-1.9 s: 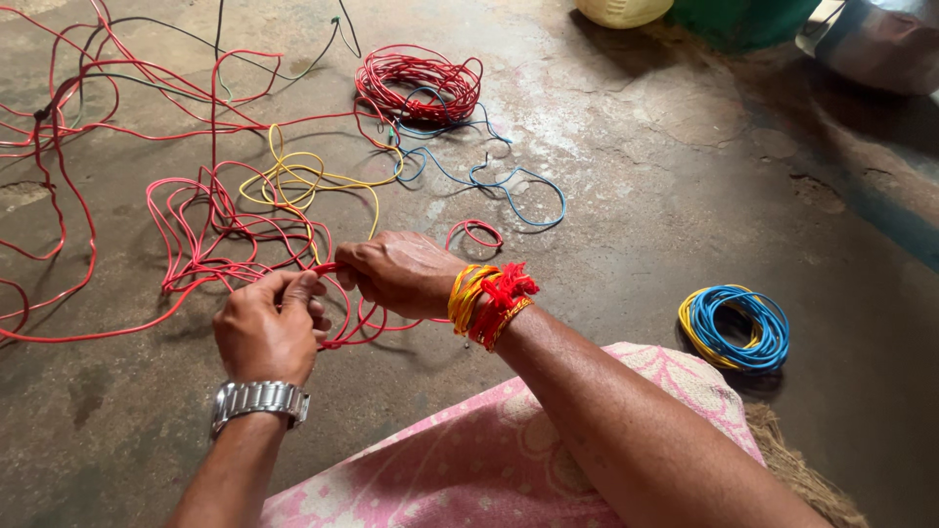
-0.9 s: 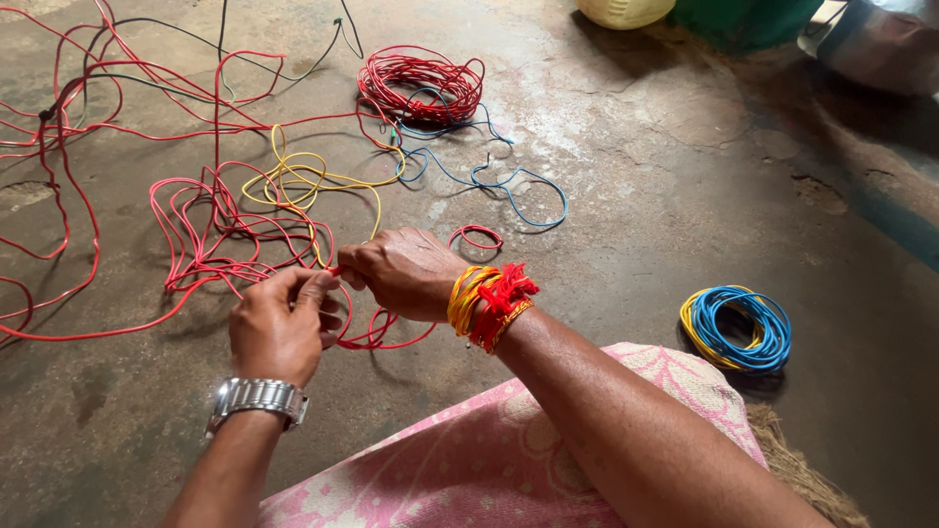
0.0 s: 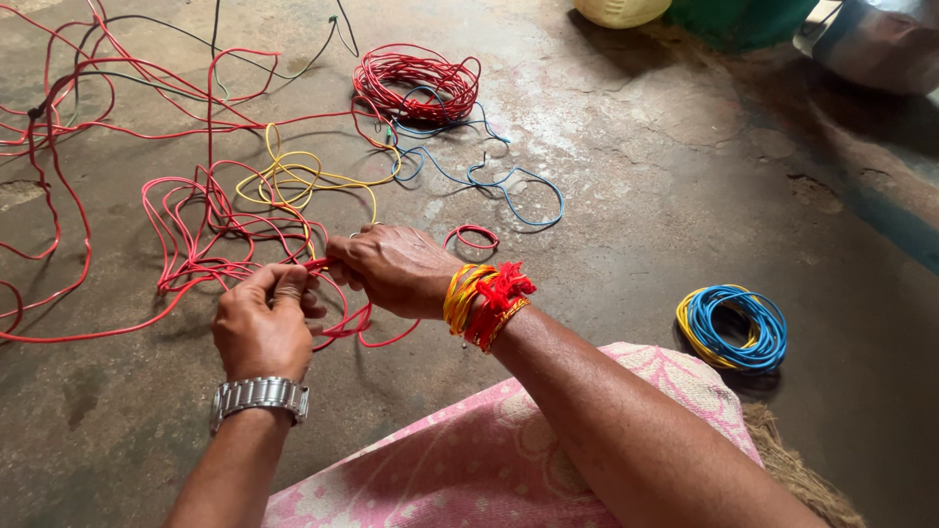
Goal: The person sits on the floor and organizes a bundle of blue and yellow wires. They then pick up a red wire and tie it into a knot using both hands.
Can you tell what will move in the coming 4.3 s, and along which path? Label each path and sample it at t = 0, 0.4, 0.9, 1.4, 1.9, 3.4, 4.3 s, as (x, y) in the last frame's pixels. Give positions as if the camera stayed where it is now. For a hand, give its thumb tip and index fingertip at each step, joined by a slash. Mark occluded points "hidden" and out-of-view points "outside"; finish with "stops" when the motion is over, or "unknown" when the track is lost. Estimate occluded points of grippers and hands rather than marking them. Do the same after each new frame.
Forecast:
left hand: (299, 266)/(309, 281) (286, 269)/(307, 281) (299, 272)/(320, 281) (325, 270)/(322, 287) (319, 267)/(322, 287) (317, 271)/(327, 284) (305, 266)/(316, 287)
right hand: (342, 270)/(350, 268) (353, 269)/(350, 264) (362, 266)/(357, 265) (355, 278)/(339, 282) (339, 281)/(343, 286) (348, 274)/(357, 274) (338, 277)/(343, 269)

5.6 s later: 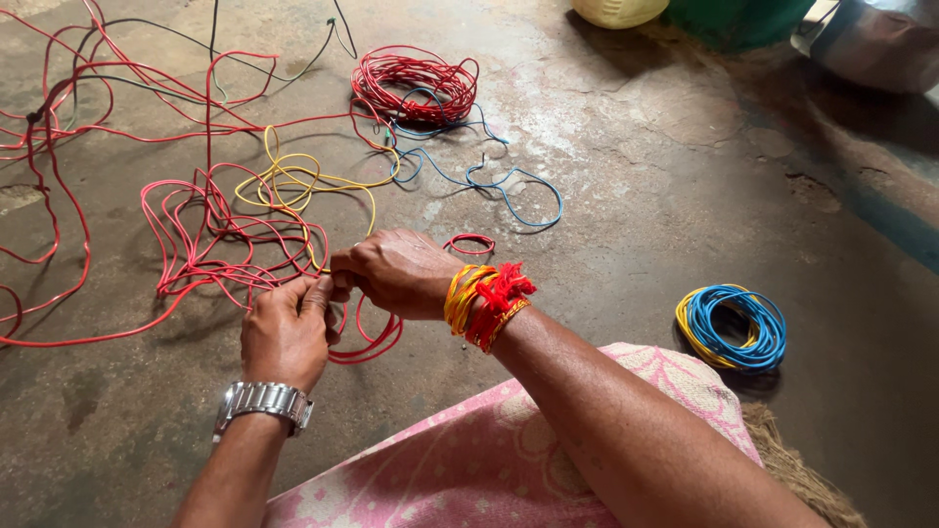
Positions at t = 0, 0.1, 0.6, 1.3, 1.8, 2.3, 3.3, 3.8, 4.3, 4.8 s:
small red wire coil with a curled end: (354, 314) (352, 314) (346, 307) (333, 304) (338, 301) (353, 311) (337, 303) (342, 302) (338, 297) (355, 302)
left hand: (330, 277)/(339, 293) (325, 274)/(332, 294) (303, 270)/(317, 289) (284, 270)/(304, 293) (290, 276)/(312, 284) (323, 272)/(330, 288) (300, 267)/(312, 282) (292, 273)/(308, 282) (290, 270)/(312, 281) (303, 271)/(321, 276)
right hand: (345, 278)/(346, 285) (337, 278)/(343, 287) (334, 273)/(342, 270) (327, 279)/(318, 269) (338, 264)/(327, 262) (336, 277)/(327, 271) (328, 278)/(347, 277) (334, 269)/(342, 274) (340, 269)/(346, 268) (345, 263)/(350, 265)

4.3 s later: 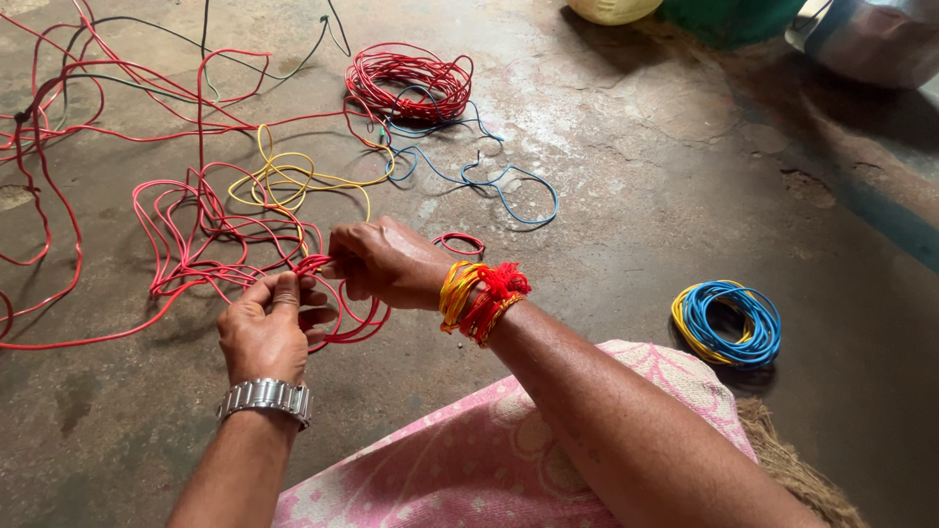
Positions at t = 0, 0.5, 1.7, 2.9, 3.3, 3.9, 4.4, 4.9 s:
small red wire coil with a curled end: (337, 299) (354, 304) (349, 309) (352, 308) (346, 310) (319, 291) stops
left hand: (288, 273)/(311, 283) (301, 274)/(320, 279) (307, 264)/(306, 272) (327, 271)/(325, 287) (325, 272)/(326, 288) (264, 274)/(285, 267) (266, 261)/(281, 271) (265, 260)/(279, 271)
right hand: (339, 272)/(345, 270) (345, 265)/(349, 267) (325, 285)/(335, 274) (342, 279)/(350, 282) (332, 283)/(336, 288) (357, 236)/(373, 243) (405, 257)/(383, 256) (392, 256)/(385, 255)

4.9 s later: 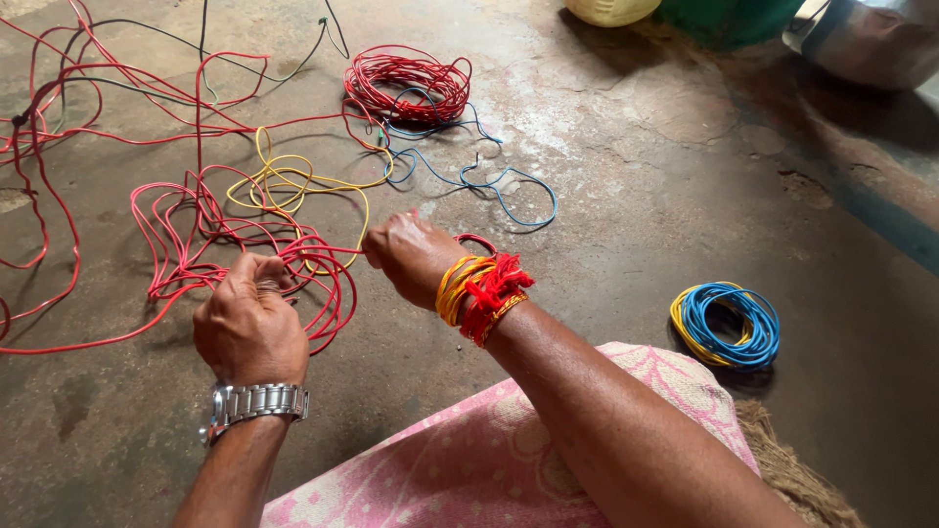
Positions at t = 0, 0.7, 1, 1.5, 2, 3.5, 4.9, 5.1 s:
small red wire coil with a curled end: (314, 292) (310, 298) (311, 298) (312, 304) (290, 301) (314, 301) (326, 296) (328, 297)
left hand: (263, 263)/(277, 274) (264, 259)/(268, 287) (267, 259)/(271, 292) (269, 280)/(278, 298) (224, 276)/(240, 285) (261, 285)/(280, 278) (286, 257)/(290, 284) (285, 254)/(288, 280)
right hand: (392, 258)/(384, 257) (390, 267)/(380, 271) (405, 269)/(397, 274) (361, 225)/(386, 230) (402, 231)/(391, 213) (351, 266)/(327, 232) (330, 260)/(326, 257) (328, 257)/(330, 260)

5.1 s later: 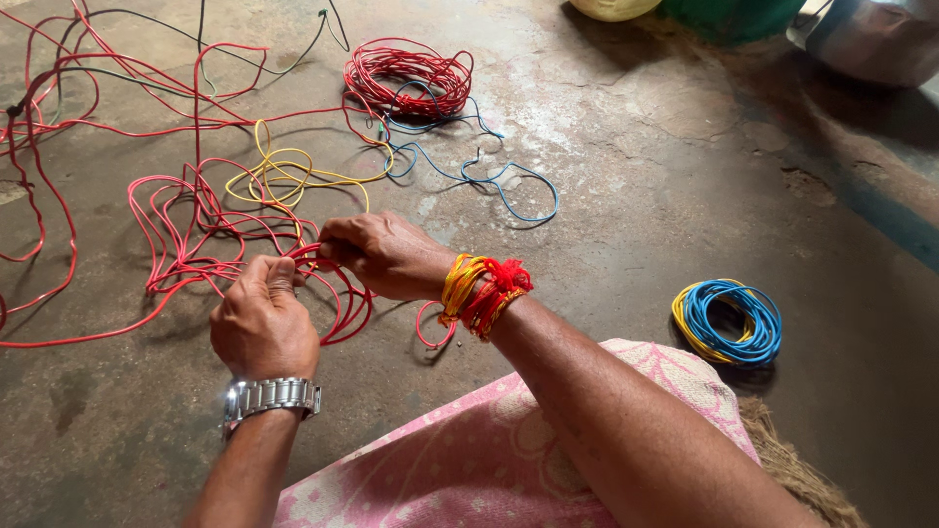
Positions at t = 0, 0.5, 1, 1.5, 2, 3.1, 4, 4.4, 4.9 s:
small red wire coil with a curled end: (329, 293) (332, 294) (336, 294) (343, 296) (353, 296) (349, 301) (357, 303) (350, 303) (348, 296)
left hand: (285, 251)/(288, 277) (278, 253)/(291, 278) (285, 256)/(302, 281) (286, 259)/(316, 282) (300, 272)/(330, 280) (299, 258)/(325, 286) (304, 263)/(342, 285) (305, 258)/(330, 288) (283, 261)/(310, 285)
right hand: (328, 253)/(330, 256) (318, 254)/(325, 269) (325, 248)/(323, 265) (327, 248)/(339, 275) (345, 253)/(352, 262) (329, 274)/(343, 265) (342, 263)/(356, 263) (335, 263)/(337, 264) (328, 238)/(338, 267)

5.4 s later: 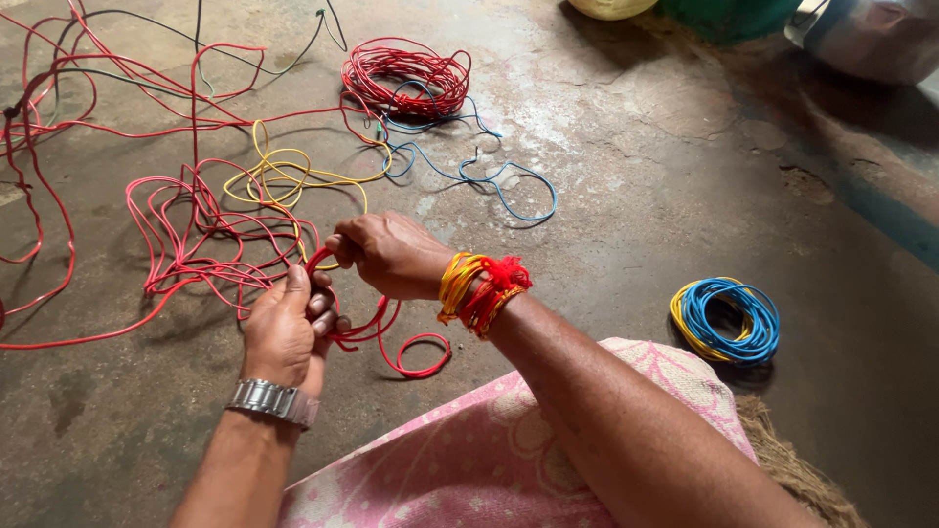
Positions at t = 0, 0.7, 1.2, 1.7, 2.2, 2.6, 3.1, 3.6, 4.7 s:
left hand: (292, 265)/(324, 284) (310, 258)/(340, 279) (289, 254)/(318, 275) (298, 260)/(333, 275) (303, 261)/(339, 276) (284, 255)/(318, 263) (285, 259)/(317, 276) (307, 255)/(341, 287) (284, 262)/(311, 282)
right hand: (334, 242)/(356, 259) (328, 264)/(345, 271) (319, 240)/(325, 263) (327, 252)/(348, 263) (326, 265)/(344, 273) (314, 250)/(333, 261) (324, 244)/(350, 253) (327, 268)/(338, 272) (326, 256)/(343, 268)

